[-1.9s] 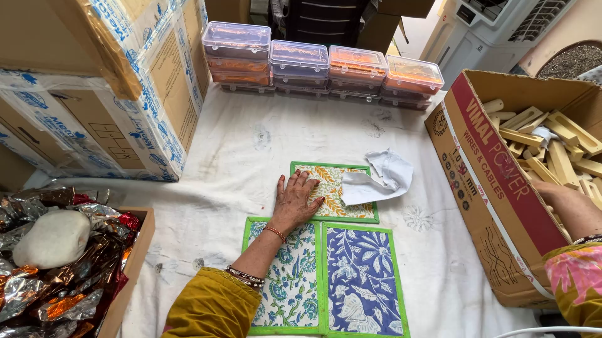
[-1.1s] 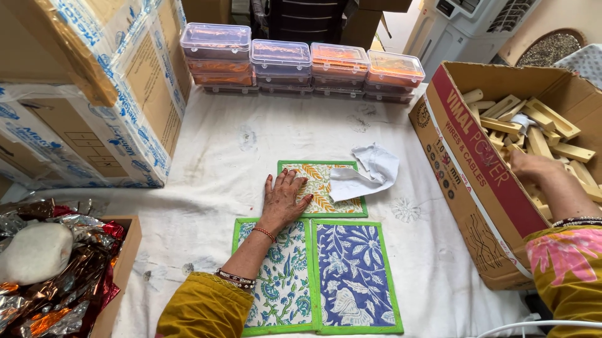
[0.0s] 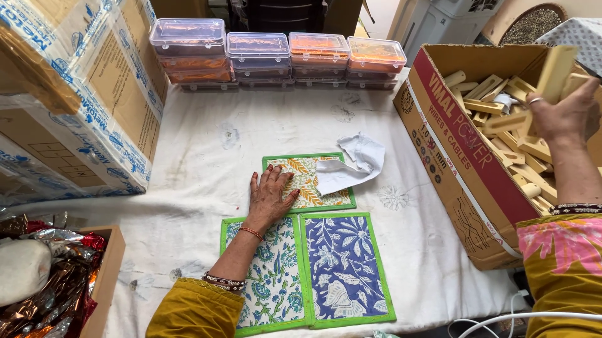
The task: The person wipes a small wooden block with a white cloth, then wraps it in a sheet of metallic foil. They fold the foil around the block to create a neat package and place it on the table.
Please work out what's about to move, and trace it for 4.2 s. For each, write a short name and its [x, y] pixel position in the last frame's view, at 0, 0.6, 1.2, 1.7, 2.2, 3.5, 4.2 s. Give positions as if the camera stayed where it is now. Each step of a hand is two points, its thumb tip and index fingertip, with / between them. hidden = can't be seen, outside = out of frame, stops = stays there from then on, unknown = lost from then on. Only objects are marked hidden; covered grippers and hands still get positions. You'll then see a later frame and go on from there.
bunch of wooden blocks: [555, 80] [537, 120] hidden hidden hidden hidden hidden
slim wooden block: hidden hidden hidden [516, 112] [517, 139] hidden hidden
right hand: [532, 103]/[575, 85] [519, 126]/[566, 112] [489, 162]/[492, 151] [538, 132]/[550, 125] [548, 139]/[550, 130] [516, 150]/[517, 145] [520, 159]/[508, 142]

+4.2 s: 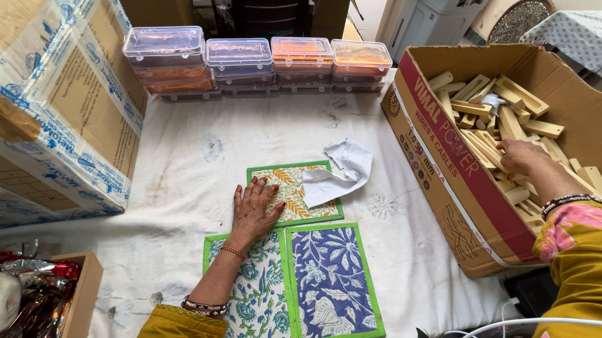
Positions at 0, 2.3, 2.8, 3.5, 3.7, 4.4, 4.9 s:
white cloth: [341, 172] [341, 172] [341, 172] [341, 172] [341, 172] [338, 162] [284, 181]
grooved wooden block: hidden hidden [351, 295] [267, 189] [271, 191] [291, 193] [292, 188]
flat wooden block: hidden hidden outside [229, 207] [240, 197] [245, 185] [245, 185]
left hand: [283, 204]/[275, 186] [286, 198]/[280, 180] [287, 197]/[280, 180] [228, 173]/[234, 158] [241, 168]/[251, 163] [289, 202]/[283, 188] [277, 182]/[280, 174]

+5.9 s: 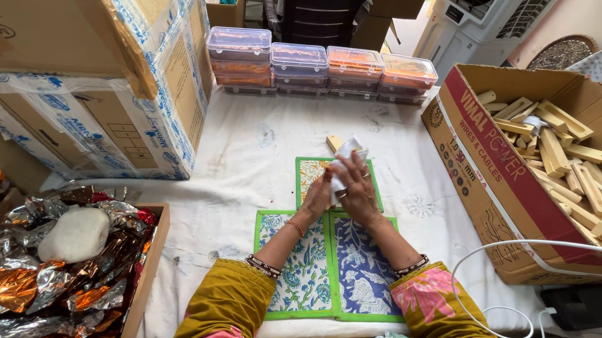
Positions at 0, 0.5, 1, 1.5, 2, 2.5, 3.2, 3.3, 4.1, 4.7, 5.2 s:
white cloth: [346, 160] [364, 166] [344, 176] [339, 179] [368, 163] [367, 172] [338, 180] [358, 169] [366, 169] [372, 165] [378, 162]
grooved wooden block: [339, 173] [341, 170] [337, 158] [315, 161] [319, 169] [308, 178] stops
flat wooden block: [335, 145] [335, 145] [335, 145] [335, 145] [335, 145] [337, 167] [336, 173] [336, 174] [363, 168] [357, 160] [351, 181]
left hand: [326, 171]/[341, 177] [330, 170]/[341, 168] [335, 167]/[328, 156] [288, 152]/[286, 151] [297, 162]/[290, 154] [324, 178]/[320, 160] [328, 182]/[327, 177] [331, 181]/[327, 174] [344, 181]/[346, 197] [332, 172]/[338, 179] [341, 176]/[345, 197]
right hand: [335, 186]/[330, 164] [376, 164]/[372, 154] [344, 177]/[351, 155] [344, 181]/[337, 167] [352, 180]/[352, 164] [362, 169]/[362, 163] [335, 186]/[334, 166] [354, 174]/[355, 161] [370, 165]/[359, 153] [371, 165]/[381, 149] [357, 168]/[360, 158]

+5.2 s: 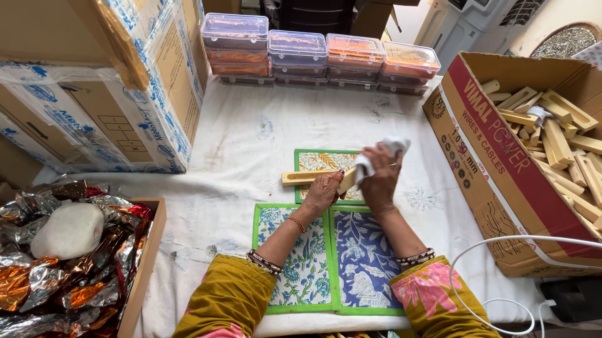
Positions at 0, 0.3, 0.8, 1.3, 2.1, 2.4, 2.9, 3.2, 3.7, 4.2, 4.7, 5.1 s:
white cloth: [378, 157] [386, 162] [352, 169] [341, 175] [339, 179] [361, 164] [359, 169] [359, 170] [366, 170] [335, 183] [363, 167] [346, 175]
grooved wooden block: [307, 177] [307, 177] [307, 177] [307, 177] [307, 177] [307, 177] [321, 173] [339, 185] [341, 187] [342, 182] [342, 177] [330, 177]
flat wooden block: [350, 177] [363, 159] [349, 159] [325, 169] [325, 165] [320, 161] [324, 159] [339, 175] [340, 174] [340, 173] [340, 171] [327, 171]
left hand: [340, 171]/[344, 192] [342, 172]/[348, 179] [332, 164]/[323, 148] [327, 162]/[326, 156] [315, 156]/[317, 149] [300, 151]/[302, 150] [328, 183]/[313, 158] [337, 189]/[333, 175] [337, 195]/[334, 171] [332, 185]/[329, 172] [333, 182]/[327, 170] [331, 188]/[322, 167]
right hand: [356, 163]/[360, 153] [394, 154]/[392, 145] [348, 171]/[358, 148] [341, 186]/[335, 156] [333, 182]/[335, 154] [359, 166]/[365, 149] [363, 176]/[360, 159] [354, 166]/[358, 155] [365, 170]/[367, 158] [332, 183]/[333, 164] [357, 165]/[361, 150] [342, 177]/[341, 160]

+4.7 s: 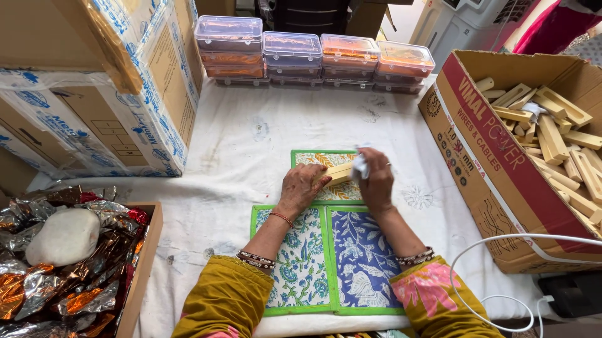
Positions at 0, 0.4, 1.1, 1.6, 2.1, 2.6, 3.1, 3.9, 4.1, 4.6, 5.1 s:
white cloth: [360, 166] [344, 175] [363, 164] [352, 171] [334, 186] [329, 191] [343, 188] [329, 183] [351, 171] [329, 181] [369, 167]
grooved wooden block: [337, 178] [325, 179] [330, 155] [357, 146] [343, 156] [325, 157] [329, 174] [357, 169] [333, 176] [357, 170] [342, 175]
flat wooden block: [338, 171] [324, 171] [304, 141] [324, 158] [329, 169] [313, 168] [326, 169] [358, 167] [332, 170] [359, 167] [342, 168]
left hand: [331, 181]/[325, 170] [329, 188]/[319, 167] [309, 153]/[304, 152] [337, 172]/[331, 156] [337, 189]/[332, 167] [322, 164]/[300, 138] [321, 173]/[316, 162] [323, 186]/[321, 168] [328, 188]/[321, 169] [325, 188]/[320, 169] [333, 187]/[323, 169]
right hand: [355, 164]/[358, 150] [339, 176]/[339, 159] [364, 157]/[365, 148] [346, 163]/[350, 152] [332, 181]/[341, 157] [327, 187]/[332, 161] [338, 187]/[336, 158] [325, 186]/[325, 161] [349, 171]/[349, 158] [331, 177]/[332, 161] [370, 162]/[372, 154]

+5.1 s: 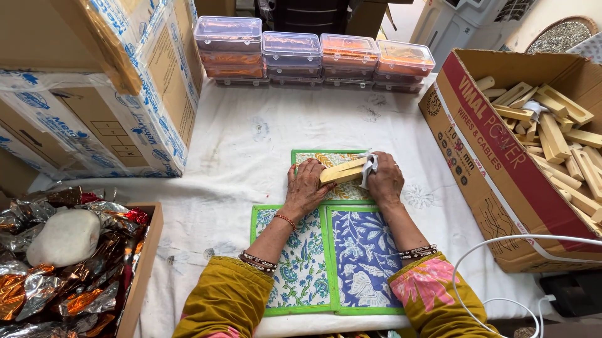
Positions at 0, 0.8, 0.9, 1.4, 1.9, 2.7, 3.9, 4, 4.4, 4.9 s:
white cloth: [370, 166] [380, 161] [380, 160] [365, 164] [337, 173] [328, 181] [330, 174] [341, 179] [378, 171] [398, 162]
grooved wooden block: [342, 175] [345, 166] [345, 159] [350, 169] [357, 165] [309, 166] [324, 181] [331, 179] [322, 155] [319, 151]
flat wooden block: [342, 167] [342, 159] [342, 151] [350, 161] [352, 155] [314, 163] [324, 176] [330, 173] [324, 159] [320, 159]
left hand: [334, 186]/[323, 168] [333, 178]/[321, 166] [335, 172]/[322, 165] [341, 189]/[337, 168] [340, 189]/[331, 150] [320, 157]/[289, 137] [333, 183]/[311, 141] [333, 189]/[314, 142] [313, 162]/[297, 139] [306, 159]/[301, 144]
right hand: [370, 161]/[372, 154] [378, 158]/[381, 152] [384, 155]/[383, 147] [368, 154]/[369, 143] [339, 169]/[364, 146] [325, 183]/[333, 166] [335, 175]/[333, 168] [350, 171]/[347, 164] [395, 154]/[399, 146] [346, 168]/[352, 163]

